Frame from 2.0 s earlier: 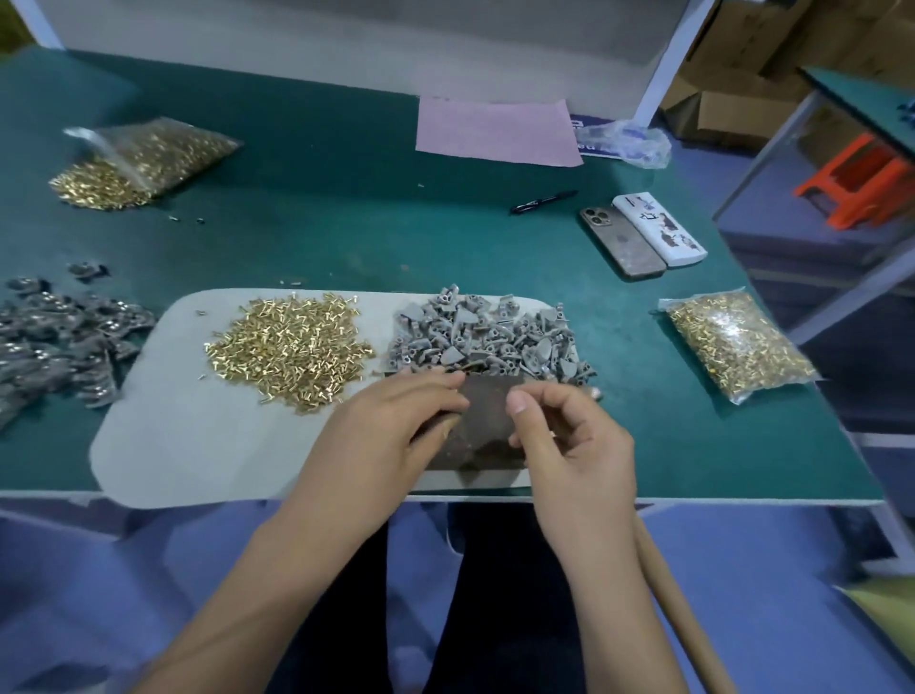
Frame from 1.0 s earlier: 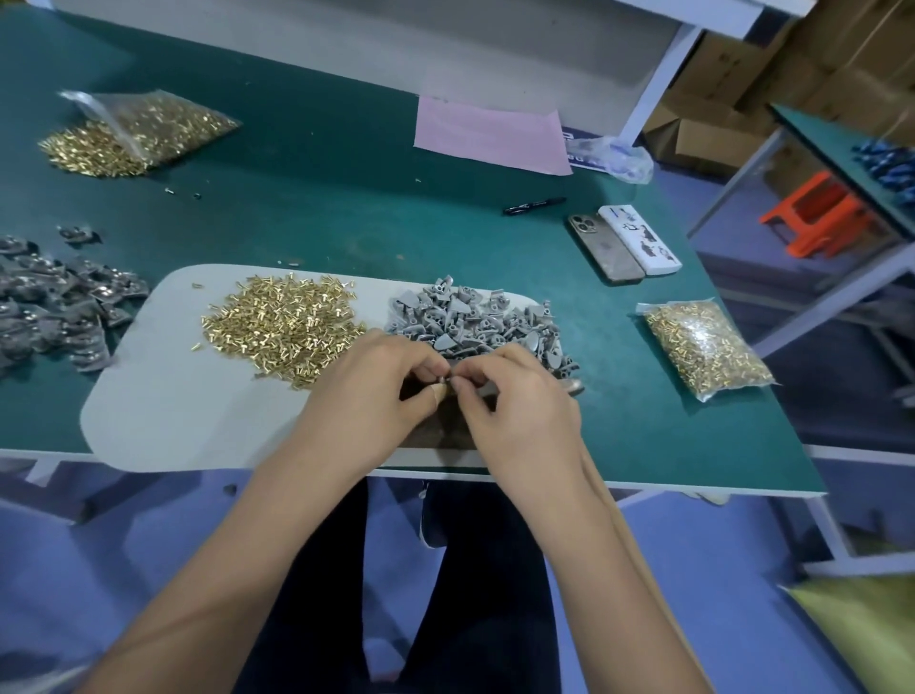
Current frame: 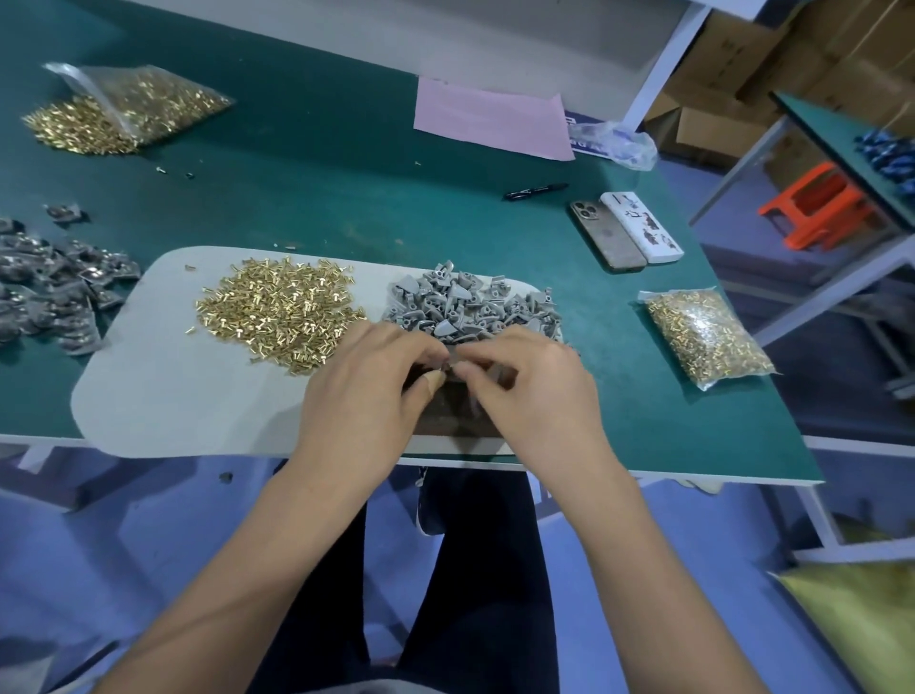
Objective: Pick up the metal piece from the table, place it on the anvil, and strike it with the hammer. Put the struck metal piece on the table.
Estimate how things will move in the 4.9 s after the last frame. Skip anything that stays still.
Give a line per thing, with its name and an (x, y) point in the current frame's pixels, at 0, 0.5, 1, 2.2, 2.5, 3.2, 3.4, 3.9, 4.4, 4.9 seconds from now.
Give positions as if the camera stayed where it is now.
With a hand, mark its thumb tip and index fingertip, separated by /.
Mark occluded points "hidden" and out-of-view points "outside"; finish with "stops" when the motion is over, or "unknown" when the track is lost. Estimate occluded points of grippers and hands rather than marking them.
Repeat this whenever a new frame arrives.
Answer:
wooden-handled hammer: (588, 448) (569, 412) (532, 359) (513, 371) (515, 373) (559, 398) (560, 400) (577, 440) stops
small grey metal piece: (448, 366) (462, 372) (461, 370) (456, 372) (457, 372) (463, 373) (459, 365) (305, 357) (82, 362) hidden
left hand: (439, 372)/(442, 354) (443, 369)/(446, 363) (447, 366)/(447, 365) (447, 365)/(448, 363) (449, 366)/(450, 359) (447, 367)/(449, 365) (442, 365)/(444, 360) (292, 362)/(295, 352) (73, 379)/(78, 370) (89, 364)/(90, 360)
right hand: (462, 363)/(456, 355) (580, 432)/(587, 436) (549, 373)/(534, 359) (531, 392)/(516, 358) (529, 398)/(524, 359) (577, 450)/(566, 396) (559, 426)/(558, 389) (315, 351)/(312, 347) (99, 360)/(100, 365) (121, 344)/(119, 349)

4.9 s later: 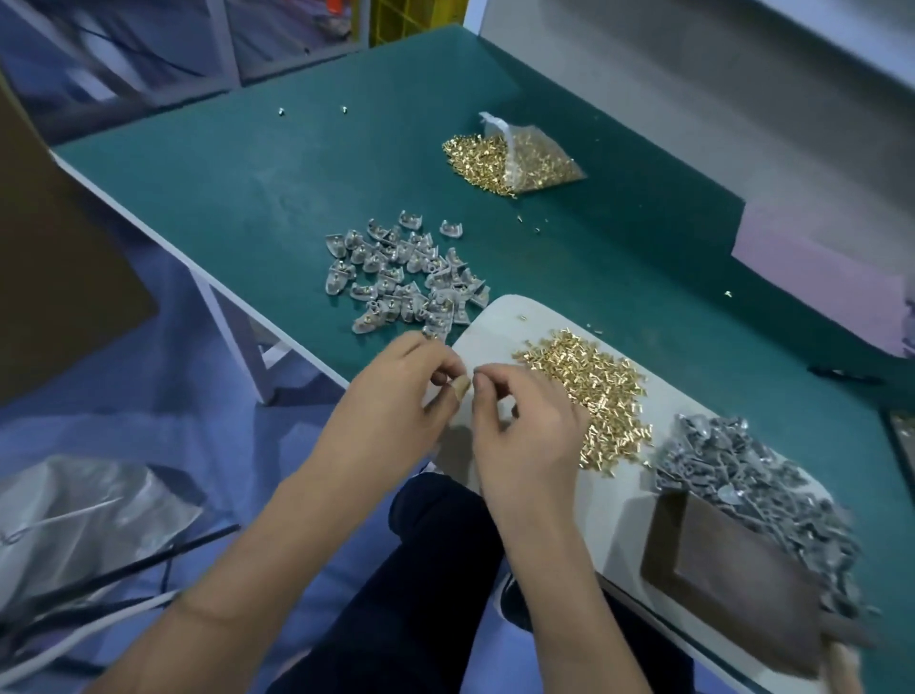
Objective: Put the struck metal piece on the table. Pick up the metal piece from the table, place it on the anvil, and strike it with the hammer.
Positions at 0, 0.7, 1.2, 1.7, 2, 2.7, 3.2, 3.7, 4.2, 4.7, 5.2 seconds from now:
small grey metal piece: hidden hidden hidden hidden hidden (722, 432) (808, 566) (769, 575) (768, 582) (761, 568) (761, 573)
left hand: (458, 383)/(460, 381) (608, 471)/(613, 448) (628, 469)/(626, 471) (743, 523)/(747, 531) (773, 523)/(770, 535) (718, 436)/(713, 424) (788, 579)/(805, 560) (751, 588)/(776, 552) (764, 572)/(768, 558) (754, 567)/(759, 559) (756, 565)/(760, 557)
right hand: (484, 378)/(477, 379) (707, 511)/(689, 497) (716, 515)/(699, 506) (745, 529)/(742, 509) (775, 539)/(776, 526) (793, 504)/(779, 507) (851, 531)/(833, 536) (833, 604)/(820, 602) (805, 599)/(801, 600) (784, 568)/(770, 558) (776, 583)/(768, 571)

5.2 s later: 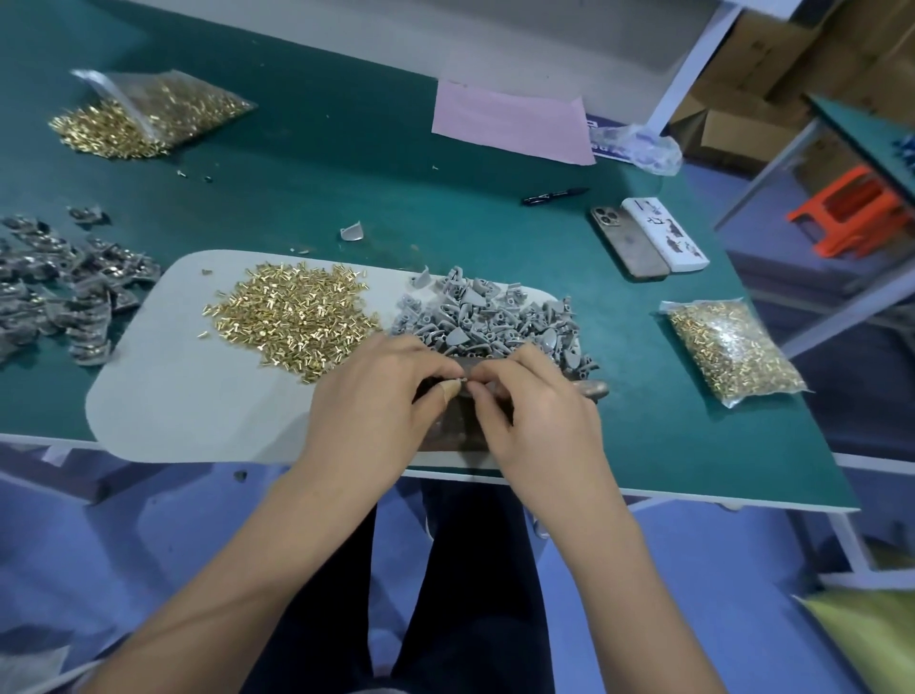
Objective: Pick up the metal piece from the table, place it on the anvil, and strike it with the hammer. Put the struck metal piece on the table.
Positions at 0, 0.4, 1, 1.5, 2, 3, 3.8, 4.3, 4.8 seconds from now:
wooden-handled hammer: (596, 391) (596, 391) (596, 391) (590, 429) (545, 380) (526, 384) (588, 429) (570, 390) (592, 441)
small grey metal piece: (465, 384) (463, 383) (461, 382) (477, 388) (475, 388) (472, 390) (474, 393) (475, 393) (331, 360)
left hand: (457, 379)/(461, 372) (453, 384)/(458, 374) (457, 381)/(461, 373) (466, 382)/(465, 379) (471, 375)/(468, 365) (468, 376)/(469, 367) (463, 383)/(464, 375) (462, 381)/(463, 369) (323, 369)/(326, 359)
right hand: (475, 385)/(473, 379) (471, 388)/(466, 382) (474, 377)/(468, 388) (599, 448)/(606, 458) (560, 394)/(542, 386) (544, 394)/(533, 387) (604, 466)/(591, 418) (589, 440)/(582, 383) (345, 357)/(337, 347)

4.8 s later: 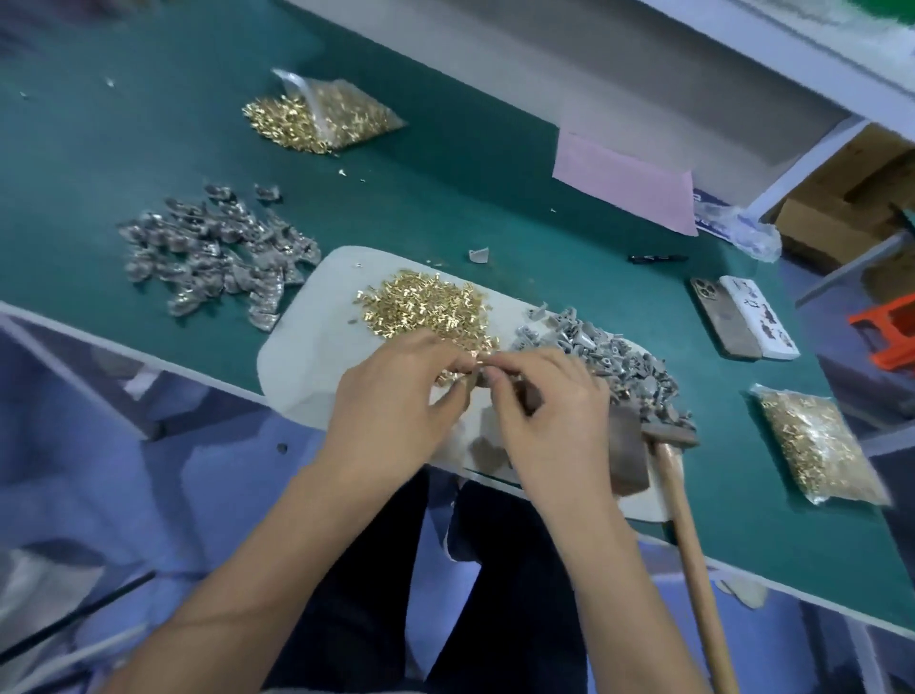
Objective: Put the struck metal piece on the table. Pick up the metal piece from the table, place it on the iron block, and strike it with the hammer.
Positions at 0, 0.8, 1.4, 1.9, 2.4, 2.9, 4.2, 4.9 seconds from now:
small grey metal piece: (478, 372) (249, 307) hidden hidden hidden hidden hidden hidden
small grey metal piece: (479, 256) (479, 256) (482, 249) (486, 242) (415, 361) (421, 359) (453, 371) (570, 424)
left hand: (470, 378)/(474, 370) (240, 317)/(242, 317) (489, 260)/(492, 248) (489, 245)/(490, 245) (430, 365)/(426, 365) (421, 363)/(442, 341) (442, 382)/(442, 370) (569, 419)/(567, 409)
right hand: (490, 372)/(485, 361) (261, 302)/(256, 298) (526, 301)/(524, 325) (527, 303)/(522, 330) (438, 371)/(445, 351) (455, 352)/(454, 349) (533, 347)/(515, 350) (582, 421)/(575, 416)

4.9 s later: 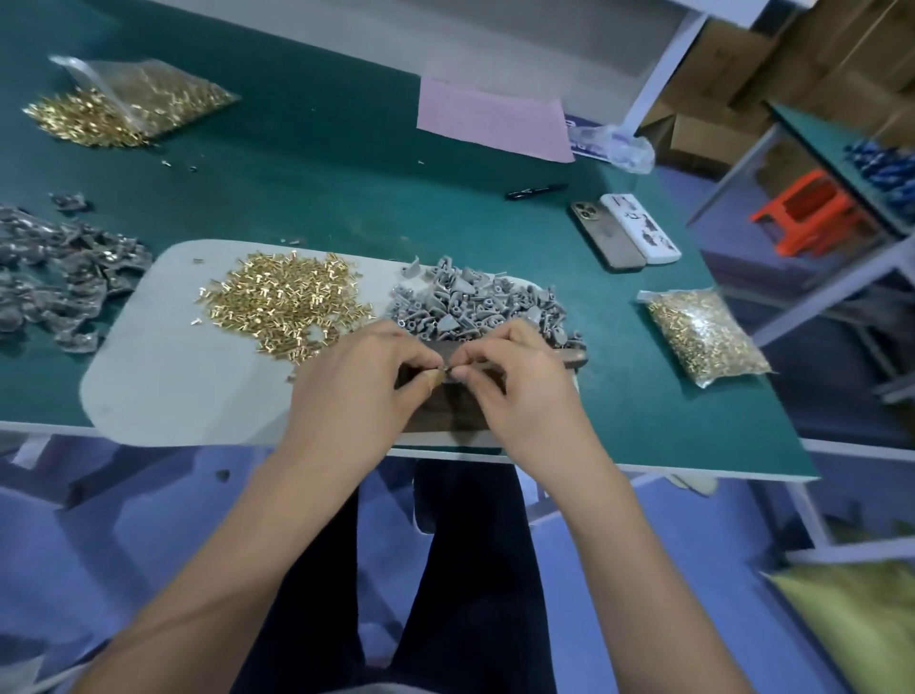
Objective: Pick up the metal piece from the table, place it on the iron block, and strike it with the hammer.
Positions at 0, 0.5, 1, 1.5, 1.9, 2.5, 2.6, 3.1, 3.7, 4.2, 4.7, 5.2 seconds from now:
wooden-handled hammer: (572, 358) (572, 358) (572, 358) (572, 358) (572, 358) (590, 408) (599, 407) (558, 376) (532, 380) (546, 365) (567, 349) (580, 343)
small grey metal piece: (446, 372) (442, 365) (445, 369) (443, 367) (445, 371) (477, 375) stops
left hand: (443, 368)/(439, 359) (435, 372)/(440, 358) (442, 366)/(440, 356) (437, 370)/(438, 356) (438, 366)/(439, 355) (466, 370)/(465, 365) (467, 370)/(462, 363) (477, 362)/(473, 354) (474, 362)/(471, 357) (473, 359)/(474, 346) stops
right hand: (457, 367)/(449, 363) (453, 357)/(450, 353) (461, 367)/(453, 369) (460, 363)/(451, 370) (460, 370)/(451, 352) (599, 423)/(601, 431) (604, 425)/(612, 420) (568, 397)/(546, 359) (553, 389)/(531, 353) (564, 389)/(545, 346) (571, 377)/(552, 336) (583, 371)/(567, 328)

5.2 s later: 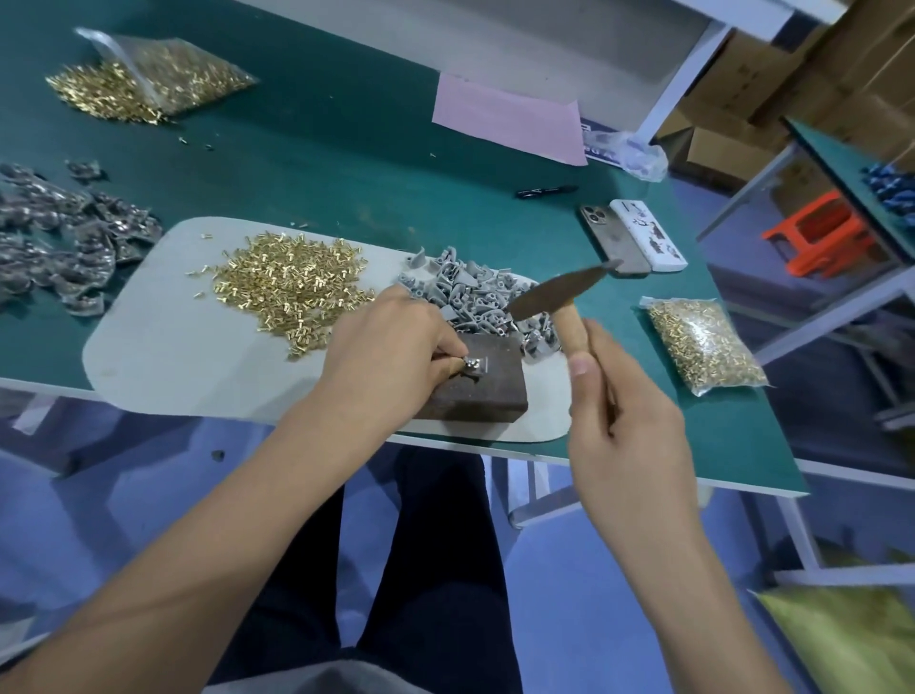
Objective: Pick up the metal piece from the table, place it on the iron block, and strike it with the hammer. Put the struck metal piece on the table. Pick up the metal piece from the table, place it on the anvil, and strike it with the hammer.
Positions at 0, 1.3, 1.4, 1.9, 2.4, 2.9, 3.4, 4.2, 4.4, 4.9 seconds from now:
wooden-handled hammer: (570, 332) (556, 358) (537, 359) (420, 361) stops
small grey metal piece: (473, 366) (464, 348) (453, 345) (236, 325) (93, 326) (75, 290) hidden hidden hidden hidden
left hand: (470, 352)/(473, 337) (447, 354)/(450, 349) (434, 351)/(436, 343) (226, 331)/(231, 324) (70, 340)/(62, 316) (70, 336)/(74, 329) (208, 362)/(209, 332) (294, 346)/(298, 339) (299, 340)/(296, 335) (414, 334)/(417, 347)
right hand: (576, 366)/(564, 323) (540, 395)/(546, 364) (492, 367)/(500, 339) (254, 329)/(242, 327) (109, 315)/(102, 318) (81, 283)/(72, 283) (330, 292)/(317, 291) (374, 329)/(367, 328) (372, 331)/(366, 330) (421, 350)/(416, 332)

